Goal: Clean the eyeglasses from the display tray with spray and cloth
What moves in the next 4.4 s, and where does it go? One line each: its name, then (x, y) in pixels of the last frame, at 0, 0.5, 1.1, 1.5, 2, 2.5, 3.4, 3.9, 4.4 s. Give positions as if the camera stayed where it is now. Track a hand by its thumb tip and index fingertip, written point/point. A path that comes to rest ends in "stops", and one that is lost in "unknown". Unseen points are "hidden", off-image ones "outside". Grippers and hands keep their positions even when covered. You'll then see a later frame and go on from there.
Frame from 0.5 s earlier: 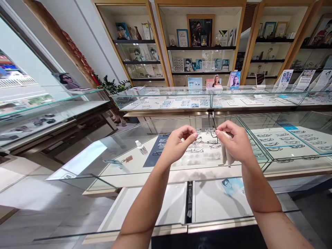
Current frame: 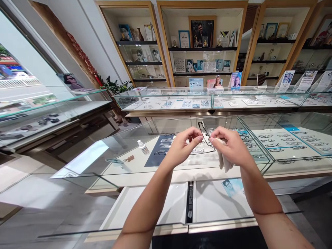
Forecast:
thin dark-framed eyeglasses: (206, 138) (205, 137) (201, 132) (205, 135) (215, 126) (221, 126) (225, 123) stops
beige cleaning cloth: (225, 160) (223, 160) (215, 161) (218, 161) (222, 151) (223, 147) (228, 147) (228, 150) (231, 153)
small white spray bottle: (143, 147) (143, 147) (143, 147) (143, 147) (143, 147) (143, 147) (143, 147) (142, 147) (149, 136)
left hand: (204, 136)/(200, 140) (202, 137)/(200, 141) (197, 135)/(198, 139) (202, 139)/(201, 140) (201, 135)/(201, 140) (198, 137)/(197, 140) (137, 145)/(137, 147) (150, 143)/(144, 145) (165, 129)/(161, 132)
right hand: (211, 139)/(213, 142) (209, 138)/(210, 141) (204, 130)/(203, 139) (204, 127)/(206, 131) (223, 119)/(223, 122) (225, 117)/(225, 120) (229, 118)/(229, 121) (229, 121)/(228, 124) (229, 121)/(230, 125)

